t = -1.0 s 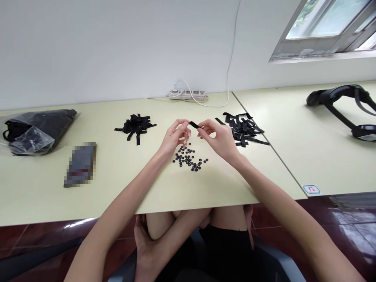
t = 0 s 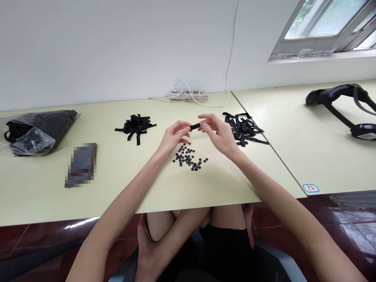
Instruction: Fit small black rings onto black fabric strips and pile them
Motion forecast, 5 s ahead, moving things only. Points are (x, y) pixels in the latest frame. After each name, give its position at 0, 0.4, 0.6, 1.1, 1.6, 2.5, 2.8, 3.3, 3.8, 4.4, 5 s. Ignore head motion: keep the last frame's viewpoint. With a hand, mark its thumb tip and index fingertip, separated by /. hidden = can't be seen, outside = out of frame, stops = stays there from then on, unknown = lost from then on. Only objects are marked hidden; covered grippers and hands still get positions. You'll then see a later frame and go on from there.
black fabric strip: (196, 126) (196, 127) (196, 127) (195, 129) (143, 108) hidden hidden hidden hidden hidden hidden
black fabric strip: hidden hidden hidden hidden hidden (202, 122) (195, 134) (183, 127) (181, 121) (188, 124) (190, 127)
left hand: (193, 127)/(191, 128) (192, 125)/(193, 126) (188, 121)/(193, 128) (196, 129)/(191, 134) (141, 112)/(144, 114) (186, 132)/(186, 125) (197, 138)/(196, 135) (187, 126)/(181, 129) (184, 121)/(180, 129) (192, 125)/(186, 127) (195, 129)/(187, 129)
right hand: (201, 124)/(197, 121) (199, 126)/(199, 126) (201, 125)/(200, 125) (201, 127)/(198, 125) (203, 127)/(200, 129) (207, 125)/(203, 123) (195, 133)/(194, 131) (197, 142)/(192, 143) (192, 149)/(192, 153) (195, 131)/(195, 132) (194, 133)/(195, 135)

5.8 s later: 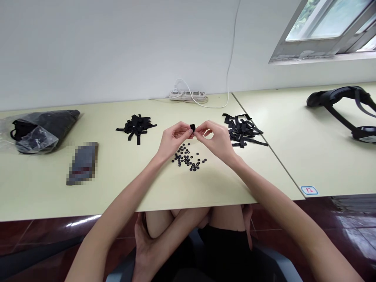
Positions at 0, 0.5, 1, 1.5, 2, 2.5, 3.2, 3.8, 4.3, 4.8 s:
black fabric strip: (193, 128) (193, 128) (193, 126) (194, 129) (194, 129) (183, 123) (182, 125) (187, 131) (192, 136) (190, 134)
left hand: (196, 131)/(191, 133) (196, 132)/(193, 130) (196, 130)/(191, 132) (192, 126)/(190, 131) (194, 131)/(192, 137) (187, 124)/(184, 129) (185, 125)/(181, 128) (189, 128)/(184, 133) (194, 132)/(191, 137) (192, 130)/(191, 135)
right hand: (196, 133)/(196, 135) (196, 131)/(195, 132) (194, 130)/(197, 132) (198, 129)/(195, 133) (200, 130)/(193, 136) (192, 148)/(192, 152) (192, 155)/(192, 158) (189, 153)/(189, 157) (193, 133)/(194, 134) (194, 138)/(192, 138)

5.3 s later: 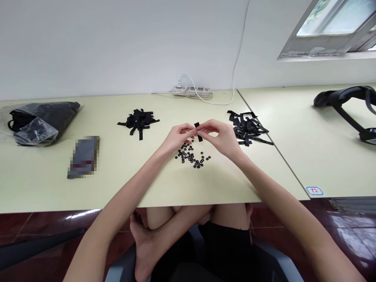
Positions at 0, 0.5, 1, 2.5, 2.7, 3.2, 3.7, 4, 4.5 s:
right hand: (198, 132)/(196, 131) (200, 130)/(199, 130) (199, 130)/(201, 134) (197, 132)/(203, 138) (196, 132)/(203, 138) (196, 132)/(204, 138) (196, 130)/(201, 135) (197, 129)/(201, 135) (198, 130)/(196, 126)

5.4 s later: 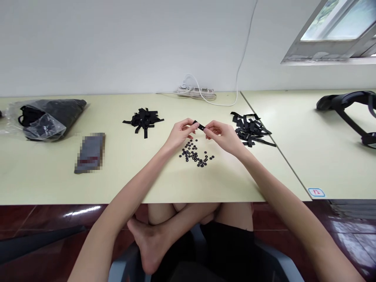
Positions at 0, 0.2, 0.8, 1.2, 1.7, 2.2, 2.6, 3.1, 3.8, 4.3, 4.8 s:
black fabric strip: (200, 126) (199, 125) (201, 121) (197, 124) (187, 112) (144, 108) hidden hidden hidden hidden hidden
black fabric strip: hidden hidden hidden hidden hidden (227, 134) (226, 132) (219, 120) (203, 133) (186, 120) (187, 121)
left hand: (202, 124)/(196, 130) (202, 122)/(196, 130) (204, 124)/(201, 127) (196, 118)/(191, 120) (182, 113)/(179, 114) (143, 108)/(143, 111) (149, 111)/(148, 111) (169, 114)/(165, 112) (207, 137)/(201, 137) (189, 123)/(186, 125) (191, 121)/(184, 126)
right hand: (204, 131)/(205, 134) (200, 131)/(203, 136) (200, 127)/(205, 134) (200, 133)/(201, 137) (198, 138)/(198, 142) (223, 134)/(221, 130) (232, 133)/(224, 131) (221, 123)/(219, 121) (200, 129)/(203, 130) (196, 138)/(196, 140) (188, 151)/(187, 155)

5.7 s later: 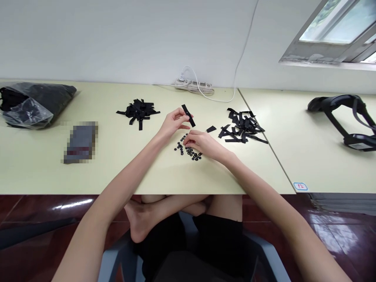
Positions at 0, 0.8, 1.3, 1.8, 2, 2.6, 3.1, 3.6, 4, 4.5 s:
black fabric strip: (188, 115) (190, 117) (191, 118) (190, 118) (190, 118) (192, 117) (200, 119) stops
small black ring: hidden hidden hidden hidden hidden (195, 126) (199, 119) (201, 120) (201, 120) hidden
left hand: (191, 118)/(186, 120) (191, 120)/(187, 112) (188, 122)/(191, 116) (187, 121)/(190, 115) (187, 121)/(190, 115) (193, 121)/(193, 116) (201, 124)/(203, 116) (201, 125)/(205, 116) (201, 125)/(205, 115) (203, 118)/(202, 110)
right hand: (187, 143)/(185, 148) (188, 142)/(186, 145) (183, 145)/(183, 149) (184, 146)/(183, 149) (182, 155)/(183, 157) (193, 128)/(195, 128) (198, 120)/(201, 121) (200, 119)/(201, 118) (199, 119)/(199, 120) (205, 116)/(205, 117)

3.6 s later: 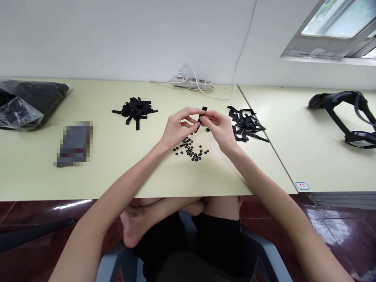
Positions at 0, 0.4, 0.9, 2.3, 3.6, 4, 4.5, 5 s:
left hand: (200, 124)/(204, 114) (200, 124)/(205, 113) (203, 116)/(201, 108) (193, 120)/(194, 121) (195, 121)/(197, 122) (195, 122)/(198, 122) (197, 123)/(199, 123) (196, 120)/(199, 120)
right hand: (199, 117)/(199, 116) (198, 118)/(198, 119) (204, 115)/(205, 115) (194, 140)/(192, 142) (204, 116)/(204, 120) (200, 119)/(201, 124) (201, 119)/(202, 119) (204, 118)/(205, 117)

